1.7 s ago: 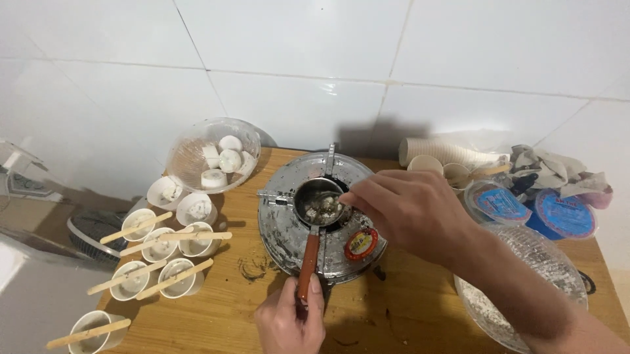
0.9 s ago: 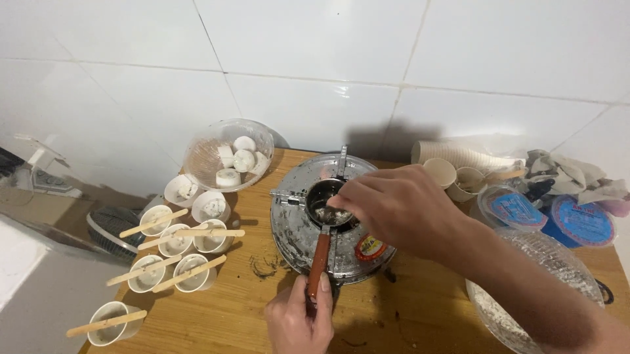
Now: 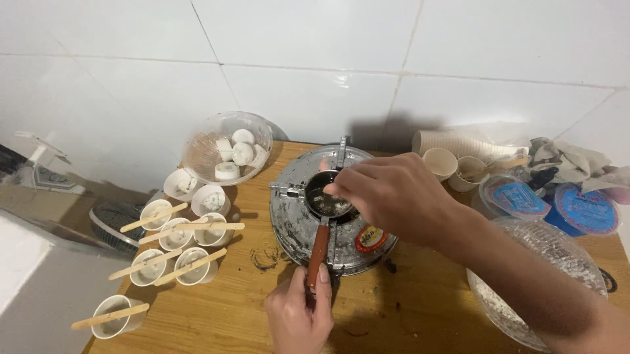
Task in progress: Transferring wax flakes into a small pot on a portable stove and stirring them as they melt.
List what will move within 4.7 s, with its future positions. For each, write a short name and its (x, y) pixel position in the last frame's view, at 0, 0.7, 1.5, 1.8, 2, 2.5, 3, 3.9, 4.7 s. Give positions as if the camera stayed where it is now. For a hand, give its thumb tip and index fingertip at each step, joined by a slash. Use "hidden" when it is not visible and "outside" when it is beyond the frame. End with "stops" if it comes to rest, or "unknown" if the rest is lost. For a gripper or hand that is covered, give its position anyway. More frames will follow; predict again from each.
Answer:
metal spoon: hidden (337, 198) (329, 192) (326, 190) (326, 191) (325, 193) (324, 196) (338, 187) (370, 186)
right hand: (334, 188)/(358, 199) (346, 198)/(372, 202) (362, 182)/(363, 197) (343, 191)/(352, 188) (331, 197)/(361, 194) (336, 193)/(351, 194) (333, 194)/(357, 200) (355, 186)/(356, 186) (400, 167)/(408, 201)

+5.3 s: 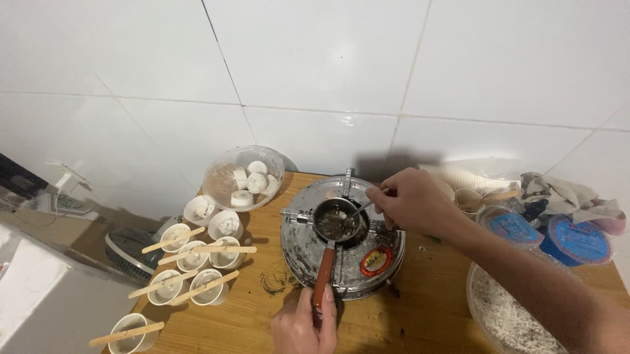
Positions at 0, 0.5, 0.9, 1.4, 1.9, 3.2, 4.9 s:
metal spoon: (362, 207) (366, 210) (379, 221) (380, 212) (406, 195) (379, 209) (384, 200)
left hand: (329, 293)/(321, 309) (328, 292)/(320, 306) (328, 292)/(320, 306) (328, 290)/(318, 308) (346, 290)/(332, 314) (350, 304)/(339, 335) outside/(404, 310)
right hand: (367, 191)/(382, 220) (387, 220)/(391, 215) (406, 227)/(409, 220) (414, 205)/(413, 225) (450, 181)/(436, 210) (390, 207)/(398, 212) (403, 191)/(412, 209)

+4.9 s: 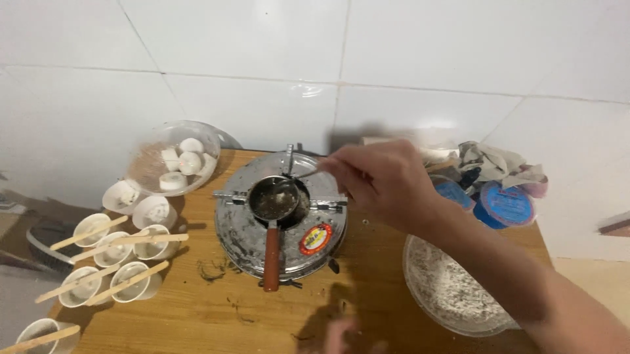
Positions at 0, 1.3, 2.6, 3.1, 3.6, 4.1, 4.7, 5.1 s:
metal spoon: (305, 176) (284, 166) (249, 137) (249, 147) (199, 177) (194, 191) (287, 173) (285, 196)
clear plastic bowl of wax flakes: (465, 277) (249, 305) (171, 149) (144, 148) (93, 237) (123, 279) (106, 290) (60, 333)
left hand: (397, 332)/(346, 285) outside/(31, 307) (142, 192)/(120, 157) (128, 191)/(108, 159) (67, 285)/(79, 250) (84, 324)/(103, 292) (54, 347)/(73, 305) outside
right hand: (323, 165)/(338, 184) (307, 136)/(303, 163) (271, 115)/(268, 143) (264, 121)/(262, 150) (216, 144)/(226, 176) (210, 157)/(222, 189) (308, 144)/(311, 174) (309, 153)/(312, 181)

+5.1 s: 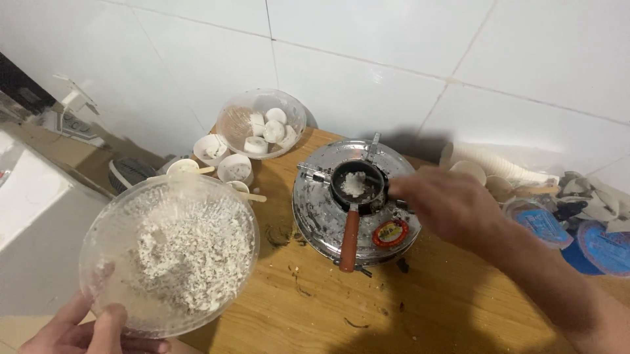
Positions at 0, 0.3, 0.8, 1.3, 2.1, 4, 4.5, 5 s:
metal spoon: (379, 183) (379, 184) (397, 152) (313, 172) (277, 203) (386, 172) (397, 170) (404, 164)
clear plastic bowl of wax flakes: (170, 255) (187, 249) (237, 224) (230, 206) (173, 216) hidden hidden (495, 346)
left hand: (139, 298)/(139, 271) (153, 289)/(155, 261) (195, 258)/(194, 227) (201, 246)/(204, 202) (173, 249)/(177, 202) unknown
right hand: (417, 145)/(411, 174) (424, 144)/(417, 178) (440, 128)/(428, 166) (336, 172)/(336, 190) (297, 177)/(298, 230) (406, 169)/(404, 179) (420, 162)/(418, 180) (432, 141)/(431, 175)

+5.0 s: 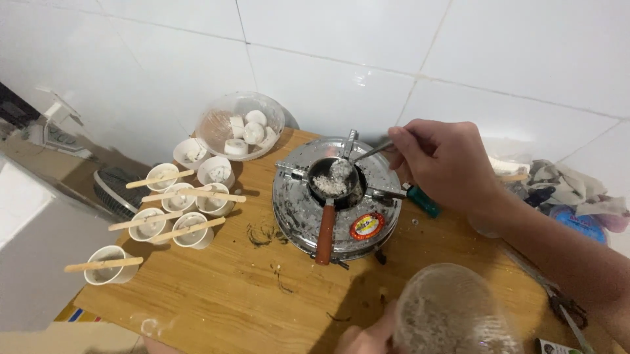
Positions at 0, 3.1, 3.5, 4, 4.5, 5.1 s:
metal spoon: (368, 154) (363, 122) stops
clear plastic bowl of wax flakes: (457, 325) (520, 273) stops
left hand: (408, 346)/(405, 297) (286, 282)/(304, 305) (288, 276)/(302, 299) (286, 275)/(301, 303) (286, 273)/(303, 296) (286, 273)/(303, 295)
right hand: (392, 131)/(394, 164) (383, 97)/(387, 125) (383, 95)/(385, 122) (385, 94)/(389, 123) (384, 91)/(385, 120) (384, 92)/(390, 122)

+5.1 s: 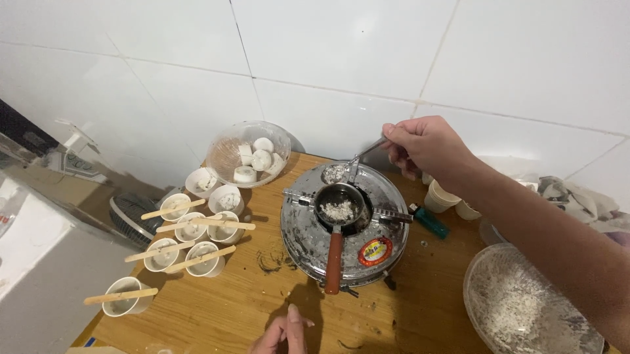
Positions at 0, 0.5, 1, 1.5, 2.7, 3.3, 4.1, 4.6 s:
metal spoon: (364, 153) (365, 153) (365, 154) (363, 157) (363, 170) (359, 168) (361, 169) (360, 182)
right hand: (384, 126)/(391, 155) (385, 125)/(393, 154) (384, 127)/(395, 157) (382, 132)/(385, 160) (388, 154)/(391, 176) (384, 156)/(384, 162) (382, 158)/(385, 168) (375, 166)/(382, 190)

